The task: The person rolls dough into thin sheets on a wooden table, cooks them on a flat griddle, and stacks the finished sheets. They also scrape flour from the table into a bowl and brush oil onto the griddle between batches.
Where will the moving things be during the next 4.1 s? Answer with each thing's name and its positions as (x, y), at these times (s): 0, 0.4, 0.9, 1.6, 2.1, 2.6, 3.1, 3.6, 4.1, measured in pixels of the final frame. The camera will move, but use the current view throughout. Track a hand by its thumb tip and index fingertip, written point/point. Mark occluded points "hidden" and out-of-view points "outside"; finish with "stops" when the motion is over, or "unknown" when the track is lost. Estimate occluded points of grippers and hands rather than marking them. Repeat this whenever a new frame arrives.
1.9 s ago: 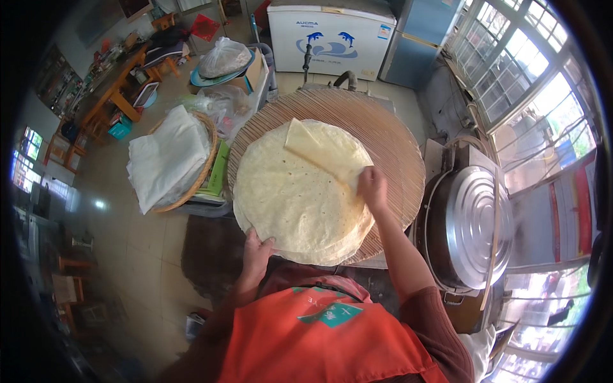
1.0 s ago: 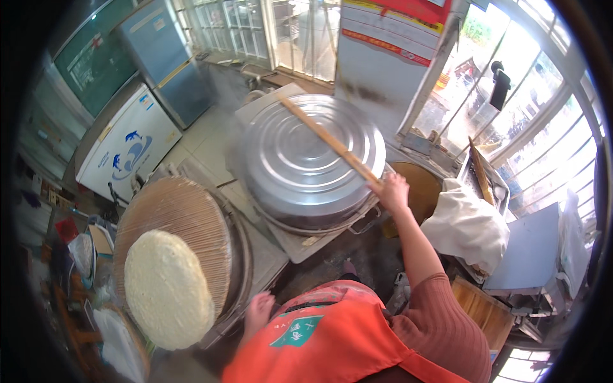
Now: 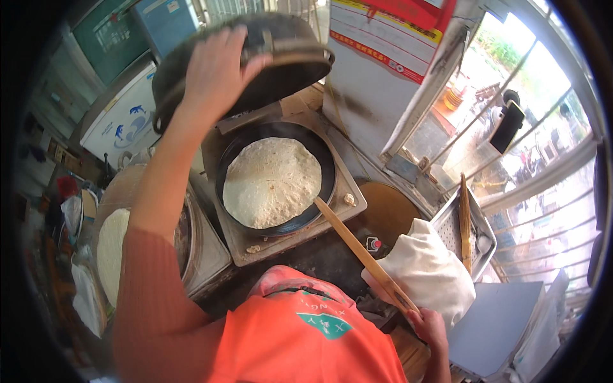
long wooden turning stick: (369, 261) (328, 234) (203, 193) (108, 277) (127, 330) hidden hidden hidden hidden
round metal griddle lid: (244, 72) (230, 55) (238, 49) (238, 49) (238, 49) (238, 49) (238, 49) (238, 49) hidden
round cooked flatbread with brown spots: (272, 182) (259, 176) (170, 154) (120, 269) (120, 269) hidden hidden hidden hidden
left hand: (262, 57)/(243, 30) (245, 20)/(232, 4) (266, 369)/(262, 368) (259, 371)/(256, 373) outside outside outside (349, 354)/(377, 377) outside
right hand: (410, 313)/(419, 322) (371, 284)/(379, 292) (284, 226)/(293, 225) (185, 296)/(184, 293) outside outside outside outside outside

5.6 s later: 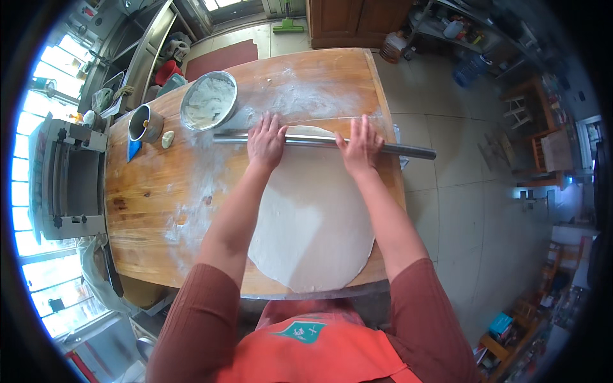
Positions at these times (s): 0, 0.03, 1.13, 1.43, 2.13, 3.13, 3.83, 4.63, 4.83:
long steel rolling pin: (324, 143) (323, 145) (313, 224) (299, 252) (309, 157) (308, 163) (288, 298) (323, 226) (317, 227)
thin raw dough sheet: (311, 211) (311, 212) (330, 228) (310, 238) (295, 145) (308, 215) (308, 218) (341, 199) (339, 213)
left hand: (286, 127)/(278, 115) (281, 135)/(274, 121) (351, 240)/(352, 220) (229, 191)/(216, 164) (201, 148)/(203, 145) (249, 158)/(241, 146) (239, 257)/(232, 236) (348, 272)/(350, 246) (280, 291)/(279, 281)
right hand: (337, 136)/(355, 120) (343, 144)/(362, 128) (316, 293)/(329, 290) (330, 321)/(341, 318) (398, 179)/(406, 172) (329, 149)/(336, 132) (368, 321)/(376, 310) (339, 286)/(350, 281) (338, 301)/(347, 294)

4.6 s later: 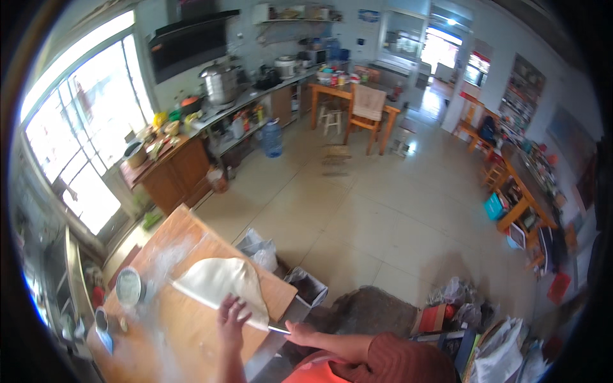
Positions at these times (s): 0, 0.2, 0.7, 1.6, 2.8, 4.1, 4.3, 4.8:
long steel rolling pin: (230, 309) (219, 311) outside hidden outside (104, 367) stops
thin raw dough sheet: (225, 287) (224, 293) outside hidden hidden hidden hidden hidden
blue dough scraper: (104, 341) (104, 341) (104, 341) (104, 341) (104, 341) (104, 341) (87, 317) (86, 340)
left hand: (234, 310)/(228, 299) (246, 366)/(246, 363) unknown
right hand: (283, 337)/(288, 329) (288, 344)/(293, 337) outside unknown

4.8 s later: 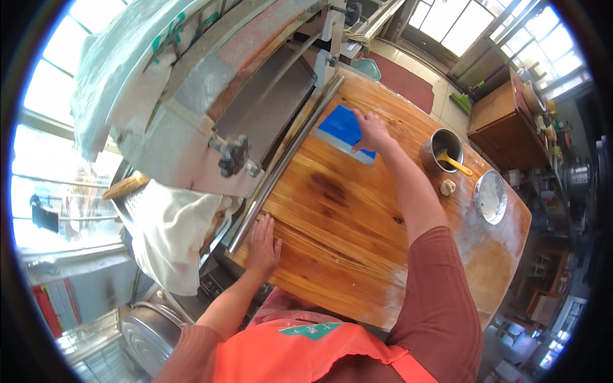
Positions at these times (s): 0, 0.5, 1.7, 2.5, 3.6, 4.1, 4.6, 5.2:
blue dough scraper: (346, 133) (354, 267) (250, 240) (310, 238) (436, 251) (404, 226) (410, 279) (450, 263)
left hand: (279, 240)/(271, 220) (281, 271)/(268, 257) (246, 242)/(238, 234) (308, 237)/(295, 228) (423, 244)/(415, 233) (395, 225)/(384, 213) (399, 278)/(389, 270) (439, 258)/(431, 249)
right hand: (355, 152)/(355, 110) (373, 257)/(341, 244) (368, 333)/(371, 329) (416, 336)/(415, 333) (406, 323)/(404, 320) (409, 324)/(408, 320) (449, 326)/(448, 323) (447, 330)/(444, 327)

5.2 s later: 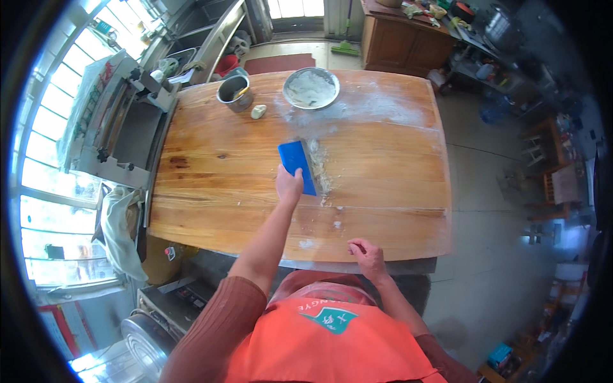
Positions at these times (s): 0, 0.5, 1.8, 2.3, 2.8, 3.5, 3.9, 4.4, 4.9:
blue dough scraper: (298, 168) (214, 226) (317, 164) (391, 191) (412, 192) (445, 208) (439, 133) (343, 133) (420, 125)
round metal flour bowl: (311, 88) (311, 88) (375, 210) stops
left hand: (296, 171)/(283, 168) (211, 227)/(205, 226) (310, 175)/(301, 169) (358, 173)/(356, 151) (390, 188)/(390, 187) (370, 221)/(373, 218) (374, 233)/(389, 219) (371, 225)/(382, 208) (366, 237)/(379, 228)
right hand: (354, 246)/(351, 243) (369, 198)/(366, 201) (388, 224)/(411, 211) (400, 202)/(404, 190) (419, 201)/(419, 187) (445, 209)/(449, 215) (440, 136)/(450, 140) (352, 131)/(353, 117) (423, 129)/(430, 125)

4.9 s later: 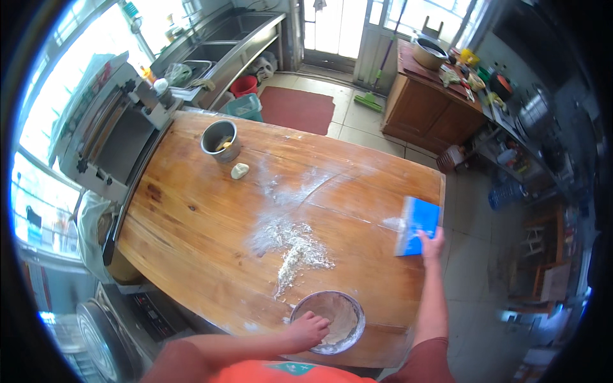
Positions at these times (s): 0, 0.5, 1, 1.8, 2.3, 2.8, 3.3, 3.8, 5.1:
blue dough scraper: (418, 227) (439, 191) (293, 214) (265, 165) (364, 179) (323, 223) (399, 180) (208, 161) (332, 255)
round metal flour bowl: (328, 322) (328, 322) (328, 322) (328, 322) (328, 322) (328, 322) (328, 322) (328, 322) (285, 335)
small dough lump: (239, 170) (239, 170) (223, 182) (188, 214) stops
metal oil cup with yellow brush: (221, 141) (221, 141) (221, 141) (198, 151) (187, 167) (187, 167) (170, 180) (135, 224) (140, 234)
left hand: (313, 338)/(330, 332) (246, 194)/(244, 179) (225, 186)/(226, 180) (190, 160)/(186, 149) (194, 268)/(184, 257) (181, 226)/(173, 220) (166, 191)/(163, 180) (134, 246)/(136, 243) (263, 350)/(264, 337)
right hand: (419, 233)/(428, 229) (442, 194)/(447, 193) (305, 218)/(298, 199) (270, 161)/(271, 144) (374, 181)/(377, 164) (339, 229)/(339, 208) (403, 185)/(408, 182) (212, 158)/(212, 144) (341, 255)/(348, 244)

